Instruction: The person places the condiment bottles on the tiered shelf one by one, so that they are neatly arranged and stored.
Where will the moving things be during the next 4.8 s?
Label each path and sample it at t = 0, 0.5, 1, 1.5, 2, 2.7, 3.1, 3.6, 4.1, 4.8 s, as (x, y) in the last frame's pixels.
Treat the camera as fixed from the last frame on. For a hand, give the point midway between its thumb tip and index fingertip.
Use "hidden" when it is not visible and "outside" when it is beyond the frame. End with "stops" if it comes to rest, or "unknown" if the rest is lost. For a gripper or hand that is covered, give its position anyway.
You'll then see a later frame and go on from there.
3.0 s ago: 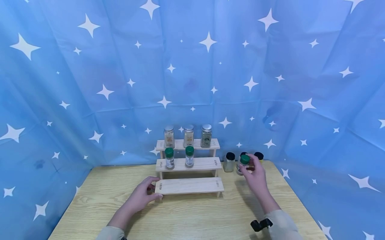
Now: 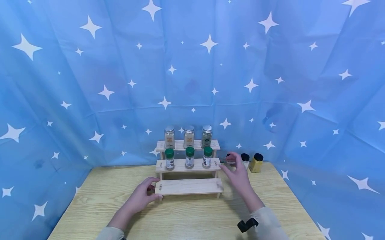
black-lidded jar of grey-green powder: (229, 159) (229, 159) (229, 163) (229, 163) (227, 164) (231, 165) (230, 167) (212, 175) (193, 179) (173, 180)
right hand: (229, 159) (237, 158) (235, 158) (234, 159) (233, 160) (237, 161) (235, 163) (216, 169) (196, 174) (175, 175)

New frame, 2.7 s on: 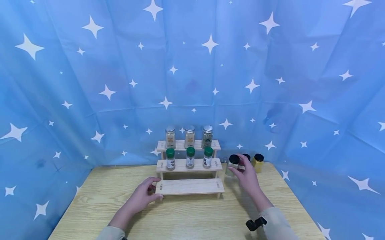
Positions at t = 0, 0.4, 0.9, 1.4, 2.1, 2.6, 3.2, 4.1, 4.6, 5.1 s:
black-lidded jar of grey-green powder: (232, 165) (231, 167) (213, 175) (194, 179) (174, 180) stops
right hand: (237, 161) (236, 163) (217, 169) (197, 174) (176, 175) (173, 177) (181, 177) (235, 168) (252, 164) (251, 162)

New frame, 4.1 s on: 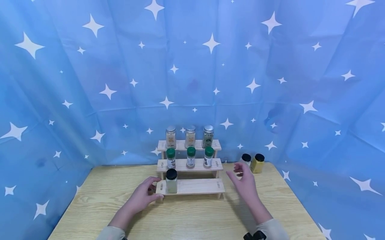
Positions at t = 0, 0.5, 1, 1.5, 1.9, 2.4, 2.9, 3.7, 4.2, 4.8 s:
black-lidded jar of white powder: (245, 161) (245, 161) (245, 163) (245, 163) (244, 164) (246, 166) (244, 168) (230, 173) (214, 177) (198, 178)
right hand: (235, 168) (253, 165) (252, 162) (251, 161) (249, 162) (250, 164) (249, 167) (234, 171) (218, 174) (201, 176)

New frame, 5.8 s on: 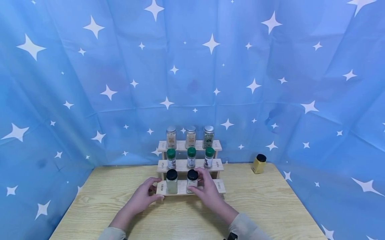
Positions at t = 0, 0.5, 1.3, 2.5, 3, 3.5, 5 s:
black-lidded jar of yellow powder: (259, 164) (259, 164) (259, 164) (259, 163) (260, 163) (261, 163) (231, 177)
right hand: (196, 179) (204, 179) (258, 164) (266, 160) (266, 162) (266, 161) (236, 176)

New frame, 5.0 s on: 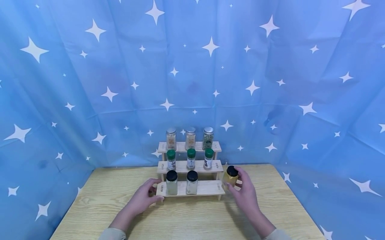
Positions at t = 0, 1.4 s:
black-lidded jar of yellow powder: (230, 177) (211, 181)
right hand: (235, 176) (215, 179)

